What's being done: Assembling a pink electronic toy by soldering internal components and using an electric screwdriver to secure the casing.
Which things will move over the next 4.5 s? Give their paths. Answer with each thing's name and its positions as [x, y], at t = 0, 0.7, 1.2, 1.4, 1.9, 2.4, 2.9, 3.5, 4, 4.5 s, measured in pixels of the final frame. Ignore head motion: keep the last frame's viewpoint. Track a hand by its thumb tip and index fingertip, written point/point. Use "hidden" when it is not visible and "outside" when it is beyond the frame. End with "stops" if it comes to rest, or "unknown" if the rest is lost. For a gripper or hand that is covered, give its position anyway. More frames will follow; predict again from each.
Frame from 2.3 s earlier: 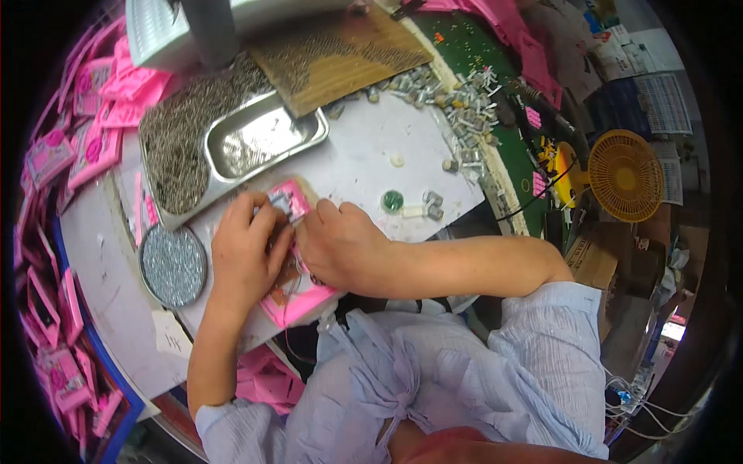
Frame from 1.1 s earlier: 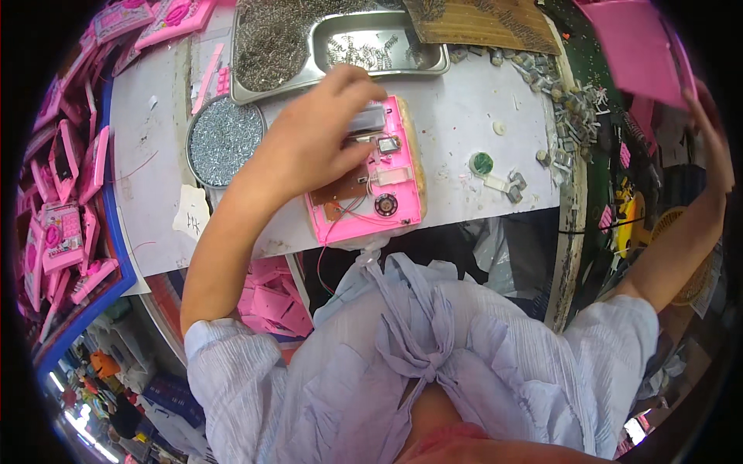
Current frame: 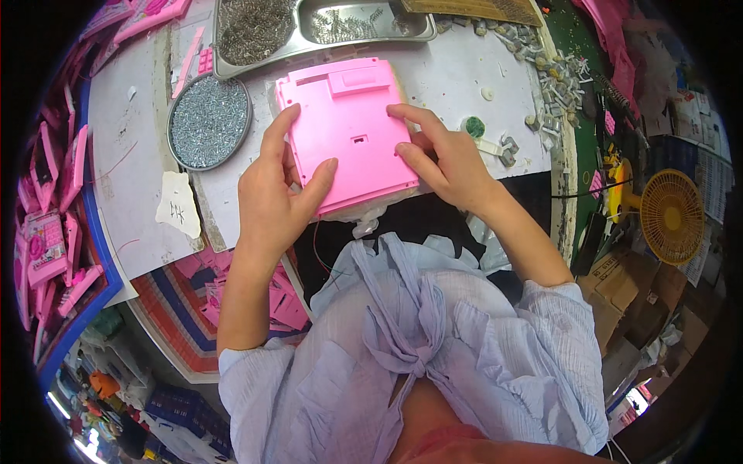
left hand: [331, 162]/[292, 109] [323, 181]/[288, 126] [210, 137]/[206, 138] [208, 124]/[202, 127] [198, 122]/[194, 126] [289, 116]/[285, 112] [212, 128]/[206, 129] [352, 131]/[344, 124] [381, 127]/[381, 121] [212, 133]/[207, 135]
right hand: [400, 151]/[395, 109] [403, 182]/[384, 123] [395, 145]/[395, 135] [219, 102]/[219, 95] [202, 99]/[203, 92] [370, 35]/[371, 30] [386, 40]/[391, 36] [388, 65]/[374, 59] [413, 67]/[407, 52] [235, 97]/[234, 93]

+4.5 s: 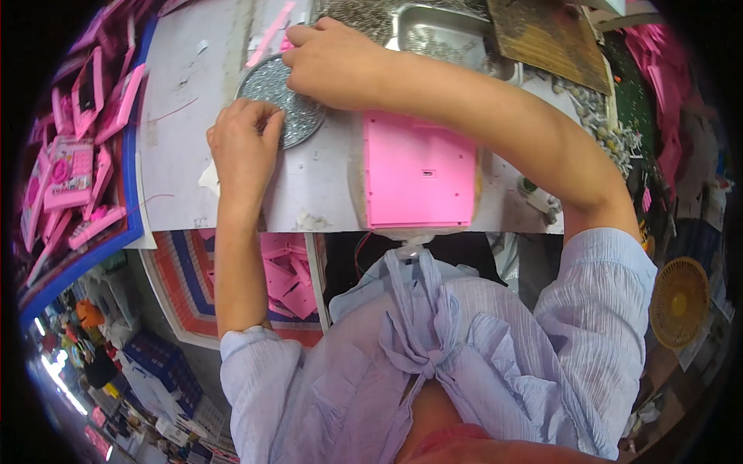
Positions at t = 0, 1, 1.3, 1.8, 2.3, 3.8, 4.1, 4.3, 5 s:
gray electric screwdriver: hidden hidden hidden [609, 129] [612, 206] [572, 317] [594, 276] [569, 280] [591, 82]
left hand: [280, 115]/[274, 116] [345, 143]/[335, 144] [378, 207]/[364, 214] [420, 205]/[423, 195] [427, 203]/[425, 192] [417, 197]/[404, 200] [419, 196]/[406, 197] [418, 202]/[406, 201] [416, 203]/[401, 207]
right hand: [314, 87]/[313, 82] [466, 204]/[467, 193] [510, 141]/[507, 125] [580, 174]/[513, 59] [540, 235]/[506, 159] [474, 268]/[495, 259] [491, 256]/[511, 238] [459, 232]/[481, 228] [480, 70]/[499, 79]

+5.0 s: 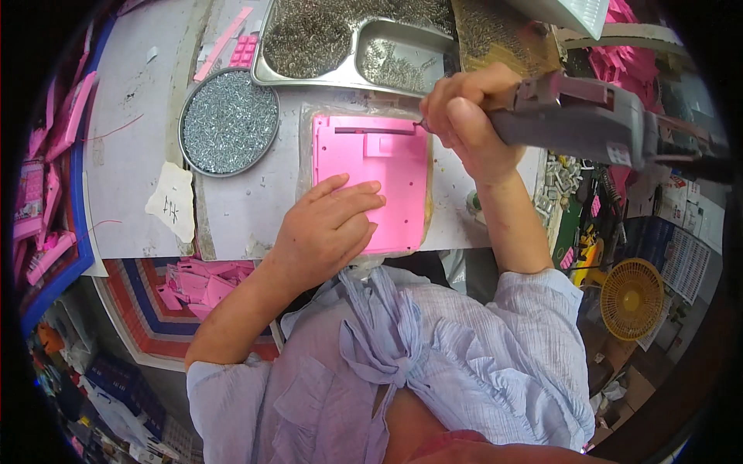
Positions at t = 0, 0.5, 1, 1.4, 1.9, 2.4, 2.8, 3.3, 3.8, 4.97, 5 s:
gray electric screwdriver: [563, 122] [621, 250] [538, 287] [542, 197] [475, 46] [477, 68] [457, 98] [379, 311] [445, 259] [447, 345] [447, 340]
left hand: [367, 226]/[352, 232] [374, 227]/[370, 218] [345, 213]/[339, 202] [335, 186]/[322, 180] [242, 138]/[235, 133] [247, 134]/[233, 144] [303, 174]/[295, 171] [313, 202]/[301, 198] [238, 134]/[231, 131] [325, 240]/[343, 211] [324, 239]/[343, 210]
right hand: [447, 102]/[464, 110] [576, 306]/[548, 241] [458, 370]/[425, 272] [528, 288]/[442, 177] [363, 60]/[343, 53] [333, 101]/[378, 108] [294, 138]/[296, 114] [332, 314]/[281, 218] [297, 266]/[317, 237] [324, 336]/[336, 296] [320, 332]/[334, 297]

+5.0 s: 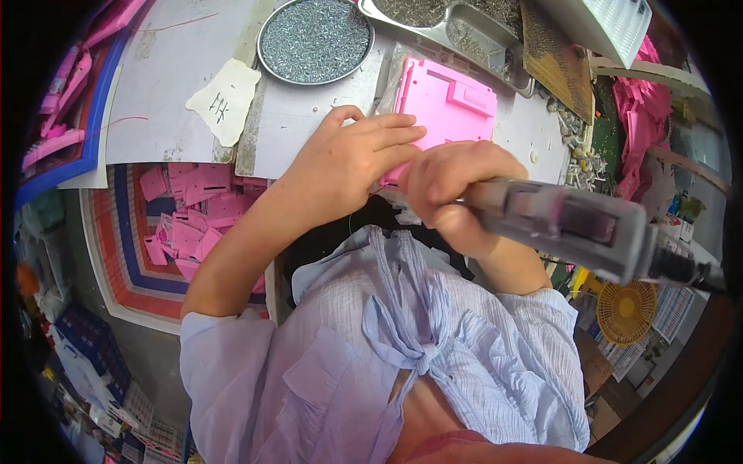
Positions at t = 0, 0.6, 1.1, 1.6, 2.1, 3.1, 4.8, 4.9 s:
pink plastic back cover: [443, 114] [443, 114] [443, 114] [443, 114] [429, 136] hidden hidden hidden
gray electric screwdriver: [563, 223] [639, 203] [612, 184] [617, 180] [654, 211] [628, 110] [582, 67] [582, 67]
pink toy body with circuit board and black module: hidden hidden hidden hidden hidden outside [452, 132] [452, 132]
left hand: [383, 173]/[413, 147] [444, 156]/[468, 138] [436, 151]/[458, 137] [438, 149]/[460, 136] [440, 101]/[456, 72] outside [395, 194]/[418, 171] [395, 194]/[418, 171]
right hand: [428, 220]/[440, 191] [607, 172]/[601, 161] [567, 143]/[559, 154] [565, 141]/[559, 150] [639, 198]/[630, 167] [614, 105]/[621, 77] [467, 115]/[478, 122] [465, 115]/[477, 121]

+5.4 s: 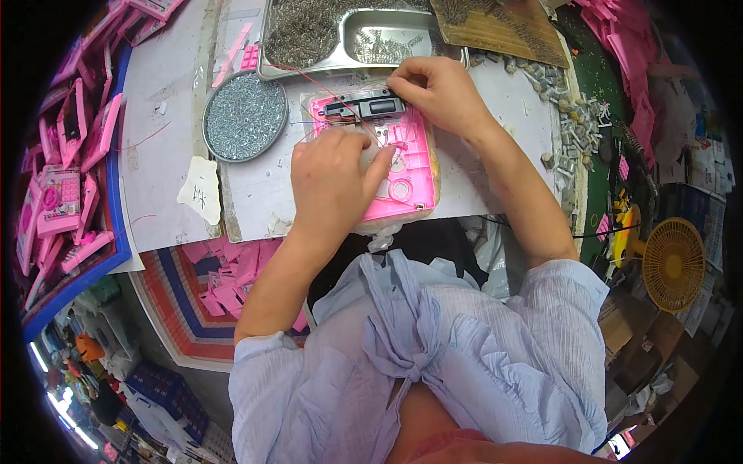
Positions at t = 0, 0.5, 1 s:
left hand: [382, 158]/[368, 153] [418, 204]/[415, 199] [413, 171]/[405, 166]
right hand: [391, 83]/[398, 81] [428, 179]/[428, 176] [376, 76]/[391, 73]

